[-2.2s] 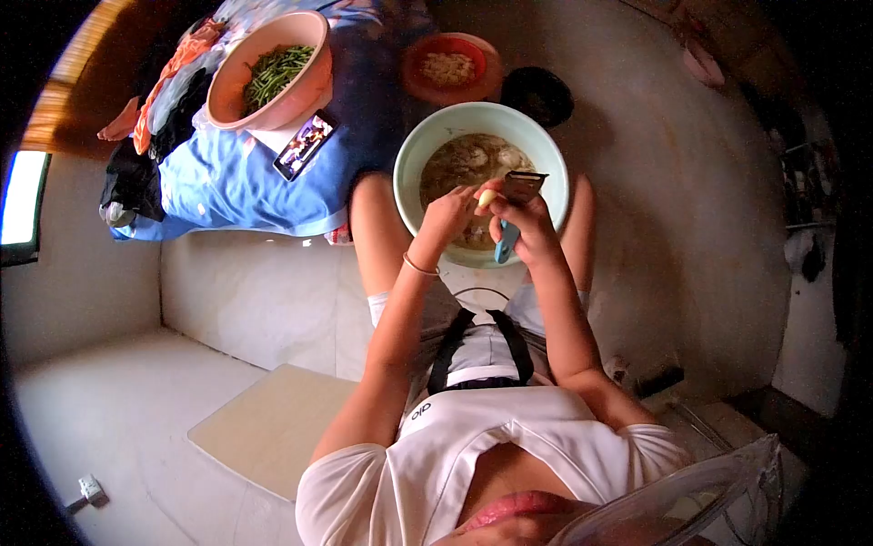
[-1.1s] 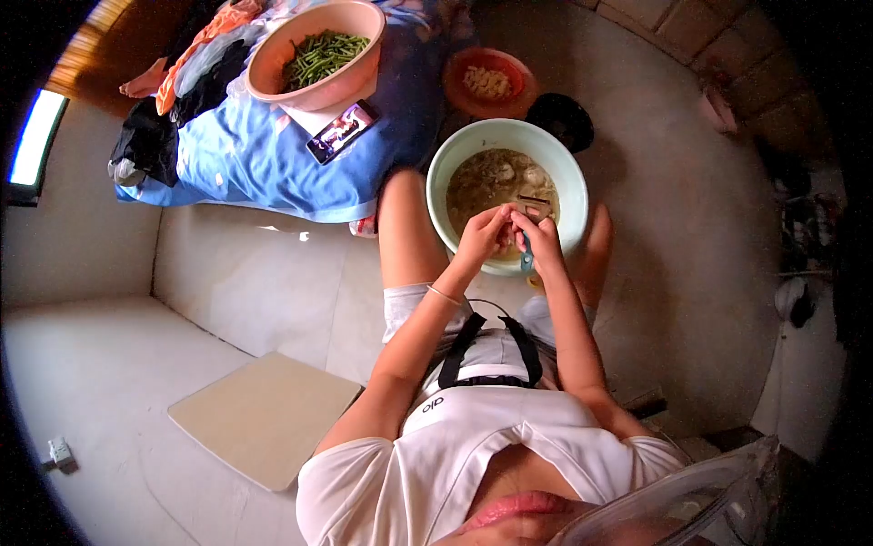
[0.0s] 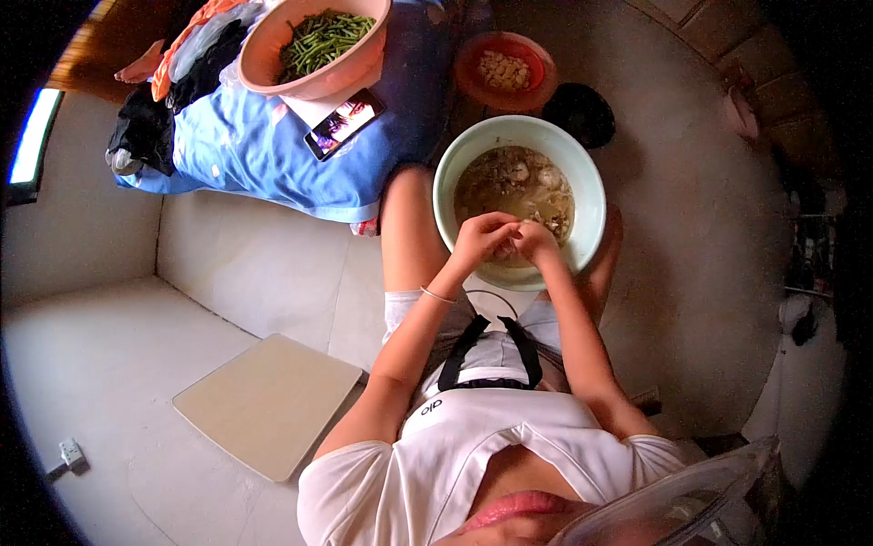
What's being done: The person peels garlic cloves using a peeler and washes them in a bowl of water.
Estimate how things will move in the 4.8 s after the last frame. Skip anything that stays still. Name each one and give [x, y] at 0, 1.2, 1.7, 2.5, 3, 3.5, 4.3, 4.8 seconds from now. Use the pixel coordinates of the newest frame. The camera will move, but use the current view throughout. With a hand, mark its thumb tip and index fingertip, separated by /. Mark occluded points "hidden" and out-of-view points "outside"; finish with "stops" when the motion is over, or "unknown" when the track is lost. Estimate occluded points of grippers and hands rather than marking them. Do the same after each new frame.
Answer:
peeler with teal handle: hidden hidden [546, 224] [547, 227] [550, 244] [524, 271] stops
garlic clove: hidden hidden [523, 221] [515, 208] [495, 218] [493, 241] [493, 245] [483, 239]
left hand: [511, 218]/[515, 214] [526, 227]/[521, 222] [529, 221]/[520, 200] [518, 210]/[522, 197] [488, 209]/[498, 197] [486, 231]/[492, 228] [486, 235]/[489, 234] [472, 226]/[480, 226]

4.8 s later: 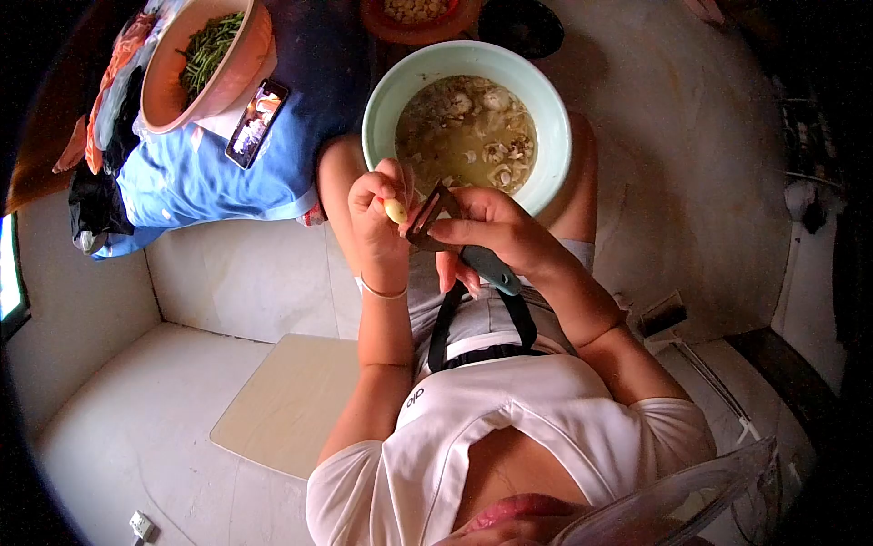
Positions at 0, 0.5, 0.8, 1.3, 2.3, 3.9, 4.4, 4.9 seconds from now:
peeler with teal handle: [458, 243] [455, 233] [455, 233] [455, 233] [484, 195] [492, 158] [426, 213] [432, 221]
garlic clove: [396, 210] [404, 208] [405, 209] [404, 209] [406, 183] [372, 166] [381, 182] [388, 188]
left hand: [375, 200]/[390, 195] [389, 204]/[401, 196] [390, 202]/[400, 196] [388, 201]/[400, 195] [383, 170]/[391, 162] [349, 160]/[384, 145] [368, 184]/[400, 158] [386, 188]/[409, 170]
right hand: [438, 220]/[426, 236] [432, 210]/[419, 221] [435, 210]/[421, 225] [432, 211]/[426, 227] [471, 187]/[457, 179] [471, 167]/[479, 156] [413, 193]/[401, 207] [414, 201]/[400, 208]

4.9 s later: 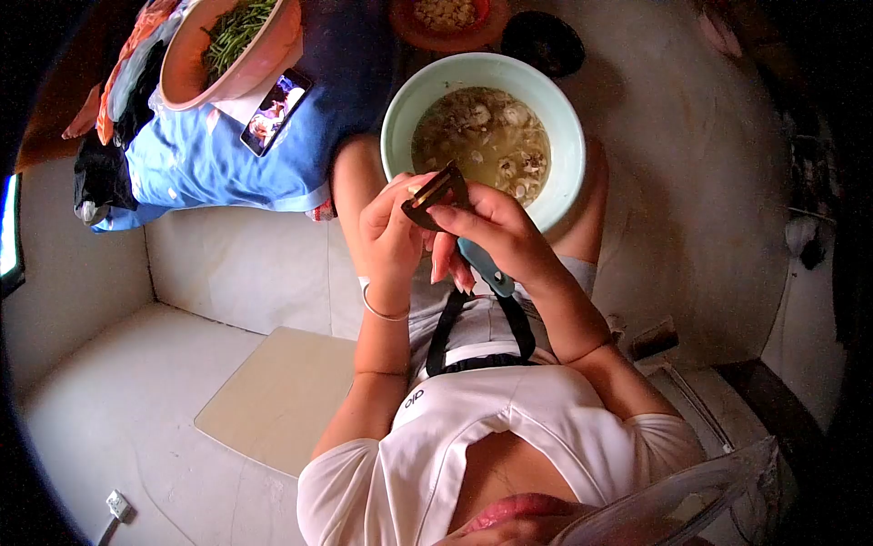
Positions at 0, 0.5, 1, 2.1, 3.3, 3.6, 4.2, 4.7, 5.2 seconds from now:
peeler with teal handle: [456, 228] [461, 230] [487, 204] [494, 168] [507, 162] [515, 156] [508, 163] [509, 153] [510, 199]
garlic clove: [413, 191] [417, 192] [424, 197] [406, 171] [432, 1] hidden hidden hidden hidden
left hand: [411, 191]/[435, 176] [406, 190]/[435, 176] [405, 189]/[431, 172] [390, 166]/[415, 150] [432, 8]/[433, 1] [462, 147]/[463, 145] [454, 167]/[457, 151] [466, 150]/[467, 142] [438, 148]/[462, 149]
right hand: [441, 207]/[425, 212] [449, 208]/[438, 219] [460, 198]/[458, 178] [471, 160]/[480, 144] [514, 168]/[518, 163] [514, 161]/[517, 150] [514, 170]/[512, 153] [509, 163]/[515, 142] [506, 170]/[498, 183]

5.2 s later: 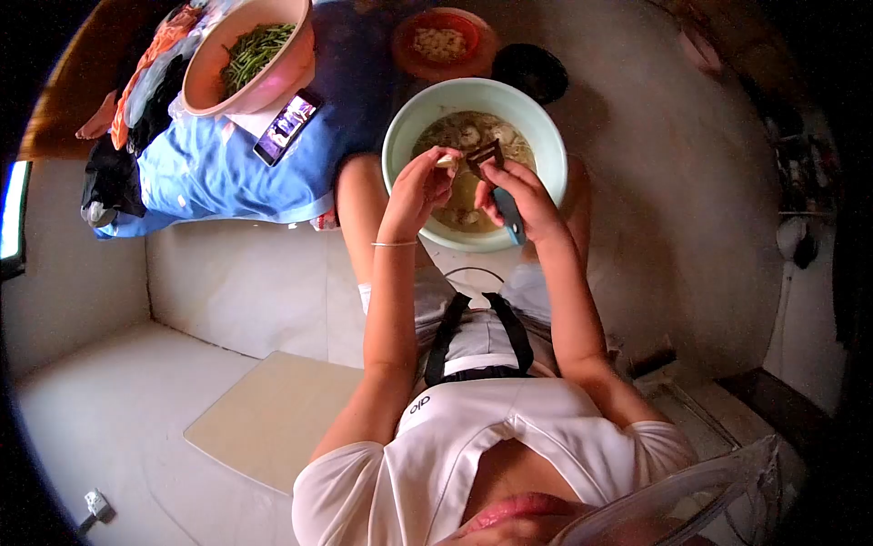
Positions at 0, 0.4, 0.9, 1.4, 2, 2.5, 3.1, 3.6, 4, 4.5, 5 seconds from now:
peeler with teal handle: [496, 188] [481, 195] [487, 204] [489, 211] [510, 184] [513, 176] [494, 200] [496, 202] [498, 206] stops
garlic clove: [446, 161] [449, 167] [456, 169] [462, 164] [476, 166] [461, 160] [462, 165] [466, 167] [469, 168] stops
left hand: [434, 149]/[454, 151] [436, 151]/[454, 154] [446, 153]/[459, 154] [449, 152]/[465, 149] [458, 151]/[474, 156] [445, 143]/[466, 150] [448, 152]/[464, 156] [451, 154]/[468, 158] [454, 154]/[471, 156] [459, 161]/[476, 155] [460, 152]/[482, 159]
right hand: [492, 162]/[486, 175] [474, 170]/[464, 179] [479, 178]/[467, 191] [487, 185]/[476, 208] [492, 159]/[488, 166] [500, 159]/[504, 159] [485, 176]/[470, 182] [490, 179]/[468, 180] [492, 182]/[476, 189] stops

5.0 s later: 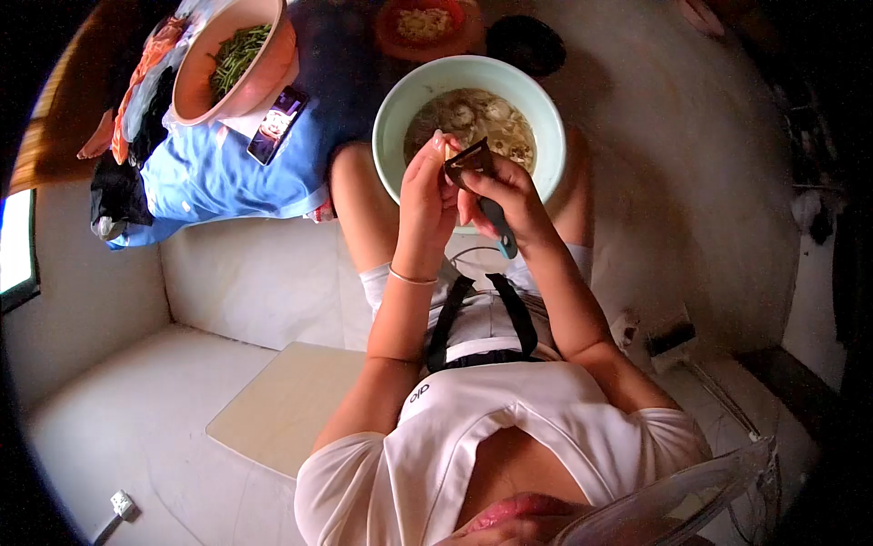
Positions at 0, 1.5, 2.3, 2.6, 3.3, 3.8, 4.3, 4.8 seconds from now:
peeler with teal handle: [482, 192] [482, 192] [484, 161] [491, 164] [474, 156] [482, 153] [476, 159] [478, 158]
garlic clove: [450, 150] [434, 149] [392, 136] [410, 134] [447, 143] [454, 140] [452, 148] [450, 149]
left hand: [433, 136]/[458, 141] [412, 138]/[426, 134] [378, 135]/[392, 128] [394, 131]/[413, 125] [430, 135]/[441, 132] [443, 149]/[450, 132] [442, 154]/[446, 143] [443, 160]/[441, 149]
right hand: [471, 168]/[459, 175] [470, 169]/[470, 186] [469, 161]/[475, 159] [465, 148]/[470, 144] [448, 149]/[446, 137] [458, 148]/[459, 129] [468, 160]/[456, 133] [469, 161]/[458, 136]

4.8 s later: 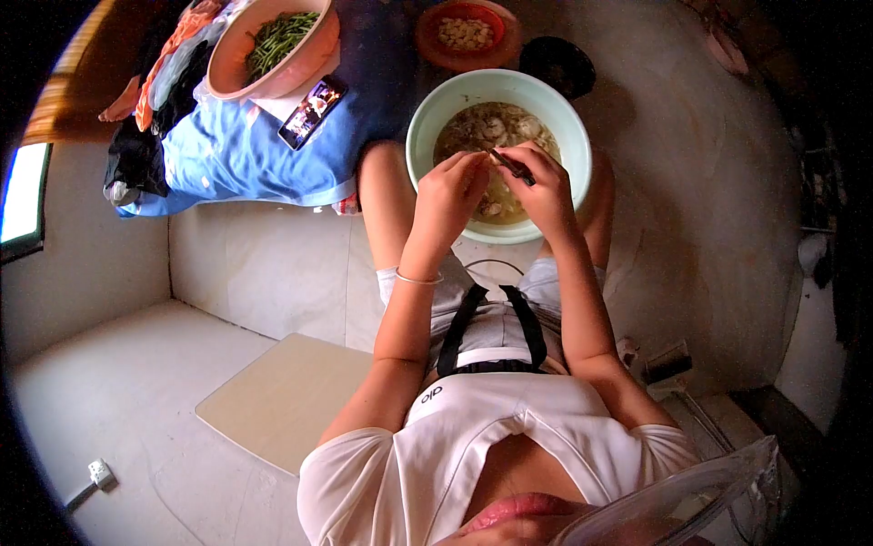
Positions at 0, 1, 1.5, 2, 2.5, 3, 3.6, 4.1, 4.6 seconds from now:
peeler with teal handle: [516, 169] [541, 175] [535, 176] [529, 178] [529, 183] [531, 189] [542, 182] [557, 181] [549, 185]
garlic clove: [491, 157] [515, 157] [505, 153] [500, 162] [499, 167] [499, 167] [510, 164] [537, 155] [520, 176]
right hand: [506, 171]/[500, 145] [529, 154]/[518, 156] [508, 165]/[506, 149] [505, 173]/[507, 155] [508, 176]/[503, 162] [508, 179]/[501, 162] [516, 168]/[512, 154] [550, 166]/[545, 141] [527, 176]/[524, 160]

